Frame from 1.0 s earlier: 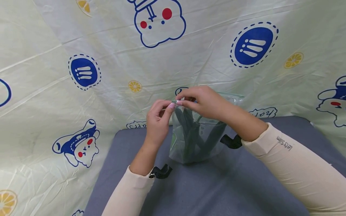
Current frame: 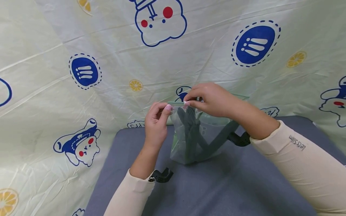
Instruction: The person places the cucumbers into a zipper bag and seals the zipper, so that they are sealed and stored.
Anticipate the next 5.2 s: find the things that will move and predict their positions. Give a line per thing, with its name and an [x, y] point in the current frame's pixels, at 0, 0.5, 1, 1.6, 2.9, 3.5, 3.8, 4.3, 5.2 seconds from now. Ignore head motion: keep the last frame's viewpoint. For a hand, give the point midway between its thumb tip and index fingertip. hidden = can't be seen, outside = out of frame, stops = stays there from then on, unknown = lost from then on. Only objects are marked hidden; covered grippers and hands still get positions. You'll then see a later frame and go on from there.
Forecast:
left hand: [177, 107] [175, 107] [174, 108] [174, 103] [170, 107] stops
right hand: [192, 105] [193, 106] [195, 106] [197, 102] [194, 106] [198, 105] [199, 105] [201, 106] [208, 107]

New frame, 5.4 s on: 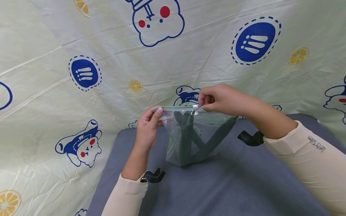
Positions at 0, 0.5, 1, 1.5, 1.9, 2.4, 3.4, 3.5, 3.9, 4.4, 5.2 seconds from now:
clear zipper bag with cucumbers: [194, 133] [193, 132] [193, 132] [193, 131] [192, 130] [191, 130] [191, 129] [190, 129] [190, 129] [190, 126] [199, 119]
left hand: [169, 109] [169, 108] [168, 108] [168, 108] [165, 107] [162, 107] [157, 106] [157, 107] [155, 107] [158, 103] [172, 112]
right hand: [207, 108] [208, 109] [204, 107] [201, 109] [203, 105] [209, 100] [219, 97] [219, 97] [223, 95] [231, 88] [245, 106]

